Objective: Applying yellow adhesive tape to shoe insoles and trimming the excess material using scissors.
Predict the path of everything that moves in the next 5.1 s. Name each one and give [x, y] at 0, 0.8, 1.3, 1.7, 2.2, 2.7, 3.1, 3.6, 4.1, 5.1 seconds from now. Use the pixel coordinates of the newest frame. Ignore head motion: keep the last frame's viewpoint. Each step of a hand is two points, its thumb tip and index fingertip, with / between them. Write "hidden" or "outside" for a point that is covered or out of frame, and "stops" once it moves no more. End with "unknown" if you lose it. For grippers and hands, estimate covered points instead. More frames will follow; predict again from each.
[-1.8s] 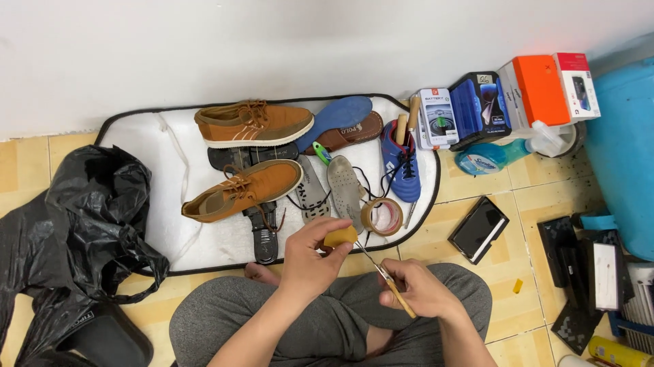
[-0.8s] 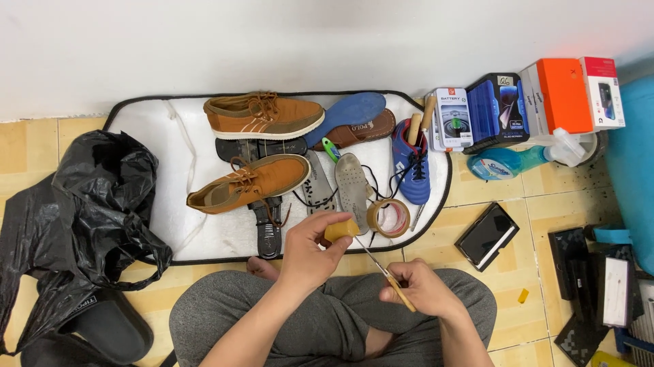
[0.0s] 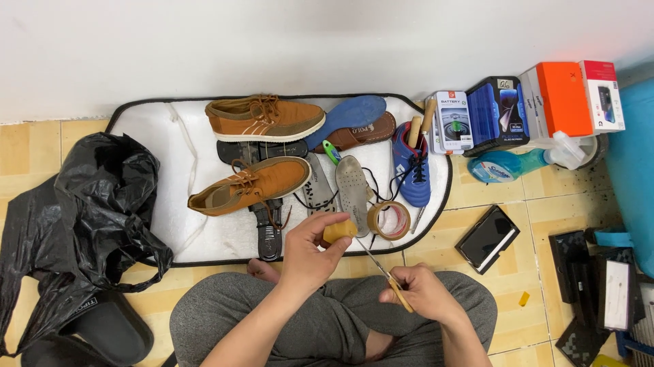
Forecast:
yellow-handled scissors: [389, 277] [390, 277] [390, 279] [391, 280] [392, 282] [398, 291] [379, 283] [375, 271] [388, 233] [432, 233]
wide yellow tape piece: [339, 231] [341, 233] [342, 235] [343, 237] [343, 241] [342, 244] [344, 238] [344, 232] [350, 238] [312, 200]
left hand: [347, 242]/[349, 218] [346, 243]/[349, 219] [345, 247]/[352, 223] [346, 250]/[353, 226] [343, 253]/[356, 232] [342, 256]/[356, 236] [347, 252]/[357, 228] [348, 246]/[354, 218] [355, 248]/[364, 222] [322, 206]/[317, 183]
right hand: [377, 298]/[398, 300] [378, 298]/[400, 299] [381, 300]/[407, 302] [382, 302]/[409, 303] [384, 305]/[410, 305] [389, 314]/[410, 309] [377, 298]/[372, 293] [363, 280]/[366, 280] [364, 239]/[375, 234] [407, 232]/[418, 227]

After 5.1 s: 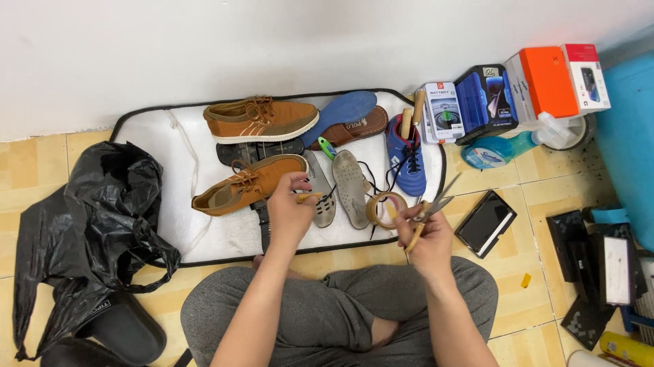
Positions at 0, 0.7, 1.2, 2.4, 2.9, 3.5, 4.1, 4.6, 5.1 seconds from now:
yellow-handled scissors: [423, 220] [452, 214] [453, 209] [433, 233] [402, 247] [368, 258] [367, 254] [376, 253] [375, 255]
wide yellow tape piece: [306, 196] [372, 190] [410, 146] stops
narrow yellow tape strip: [391, 209] [432, 204] [434, 203] [408, 213] [368, 213] [337, 204] [342, 206] stops
left hand: [316, 201]/[310, 179] [374, 183]/[371, 176] [414, 149]/[414, 133] [410, 229]/[414, 216] [370, 218]/[372, 203] [337, 213]/[336, 195] [344, 219]/[343, 195] stops
right hand: [399, 221]/[409, 216] [436, 210]/[446, 209] [436, 208]/[445, 208] [412, 232]/[423, 227] [377, 253]/[390, 244] [355, 272]/[360, 265] [356, 267]/[363, 270] [366, 269]/[375, 274] [367, 271]/[373, 274]

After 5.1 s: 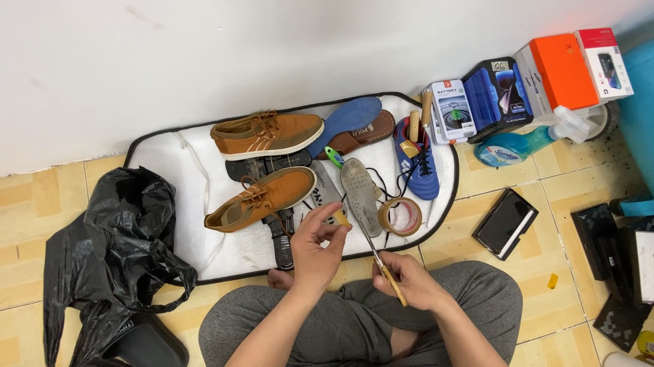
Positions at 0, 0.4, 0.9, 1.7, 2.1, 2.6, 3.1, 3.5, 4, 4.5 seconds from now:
yellow-handled scissors: [380, 264] [377, 263] [389, 250] [382, 225] [380, 233] [380, 232] [391, 222] [377, 261] [368, 259] [364, 257]
narrow yellow tape strip: [341, 218] [346, 220] [344, 219] [361, 221] [357, 225] [356, 225] [336, 216] [335, 213] [338, 215] [340, 216]
left hand: [345, 232]/[341, 206] [347, 233]/[344, 206] [349, 233]/[330, 196] [363, 243]/[346, 205] [357, 228]/[357, 225] [352, 230]/[352, 226] [336, 217]/[337, 220] [334, 217]/[331, 214] [339, 227]/[333, 218] [340, 229]/[336, 219]
right hand: [372, 281]/[380, 283] [364, 280]/[386, 280] [368, 261]/[372, 258] [364, 230]/[371, 223] [363, 239]/[368, 232] [363, 239]/[368, 233] [362, 237]/[371, 230] [359, 273]/[367, 265] [354, 275]/[365, 269] [350, 273]/[364, 269]

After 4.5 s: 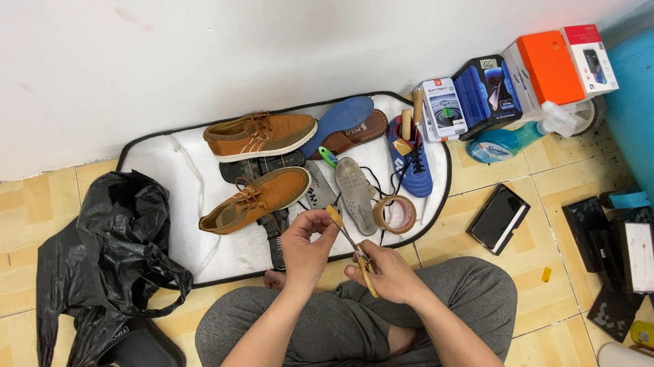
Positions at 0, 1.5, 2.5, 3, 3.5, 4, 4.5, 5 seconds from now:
yellow-handled scissors: [359, 255] [363, 257] [363, 254] [374, 237] [378, 252] [381, 250] [394, 235] [389, 223]
narrow yellow tape strip: [334, 215] [336, 216] [339, 216] [350, 221] [351, 242] [353, 244] [351, 225] [342, 218]
narrow yellow tape strip: hidden hidden hidden [313, 195] [362, 217] [347, 208] [322, 194] [319, 203]
left hand: [334, 227]/[330, 217] [338, 231]/[334, 219] [340, 233]/[335, 222] [334, 225]/[312, 191] [344, 236]/[367, 220] [349, 233]/[353, 207] [345, 230]/[320, 195] [338, 227]/[313, 200]
right hand: [346, 271]/[359, 267] [351, 276]/[365, 278] [352, 272]/[366, 276] [388, 254]/[401, 251] [399, 265]/[408, 256] [403, 267]/[413, 257] [410, 255]/[421, 251] [398, 239]/[410, 234]

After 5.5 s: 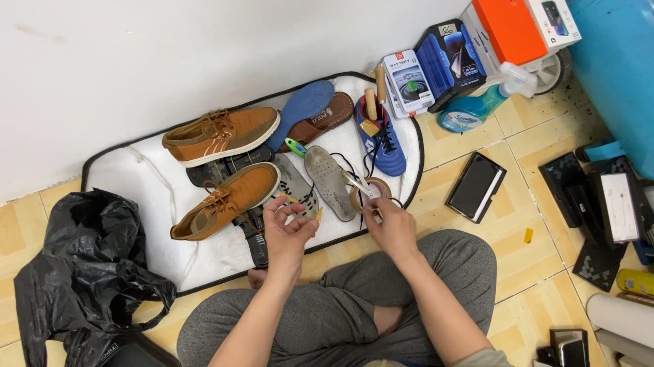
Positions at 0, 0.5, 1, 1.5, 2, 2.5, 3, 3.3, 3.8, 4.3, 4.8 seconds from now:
narrow yellow tape strip: [318, 215] [319, 221] [348, 94] [346, 70] [393, 114] [374, 210] [368, 207] [374, 199] [369, 186] [322, 235] [319, 235]
narrow yellow tape strip: [289, 199] [291, 199] [255, 187] [233, 184] [203, 203] [295, 230] [299, 237] [302, 219] [289, 203] stops
blue insole: [304, 106] [304, 106] [304, 105] [304, 104] [340, 200] [358, 286] [349, 281] [349, 277] [338, 254] [335, 258] [331, 255]
left hand: [314, 224]/[285, 198] [317, 228]/[286, 198] [297, 222]/[253, 190] [279, 211]/[234, 187] [298, 230]/[202, 202] [335, 265]/[295, 230] [329, 261]/[297, 236] [334, 246]/[299, 219] [323, 236]/[285, 205] [320, 245]/[282, 208] [320, 247]/[281, 209]
right hand: [369, 213]/[372, 206] [320, 221]/[316, 216] [337, 113]/[350, 97] [330, 94]/[355, 68] [366, 175]/[395, 110] [365, 248]/[376, 210] [356, 243]/[372, 207] [356, 236]/[382, 198] [347, 227]/[377, 187] [334, 234]/[329, 231] [330, 235]/[326, 228]

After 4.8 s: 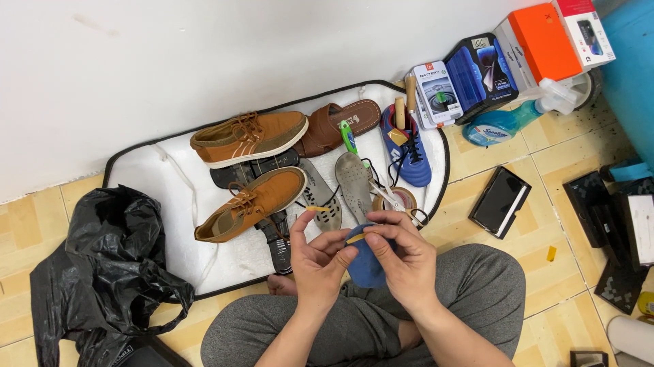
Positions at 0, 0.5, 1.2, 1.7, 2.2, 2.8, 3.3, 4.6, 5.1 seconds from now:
narrow yellow tape strip: [318, 208] [317, 209] [324, 211] [330, 211] [330, 210] [331, 210] [330, 212] stops
left hand: [354, 251]/[313, 211] [354, 253]/[313, 212] [357, 258]/[321, 215] [360, 261]/[327, 214] [360, 263]/[327, 213] [361, 264]/[328, 214] [355, 256]/[327, 215] [350, 254]/[325, 218] [348, 253]/[323, 219]
right hand: [367, 240]/[363, 233] [367, 238]/[364, 234] [359, 246]/[357, 246] [360, 236]/[356, 238] [358, 242]/[356, 240] [355, 241]/[353, 240] [354, 241]/[351, 238] stops

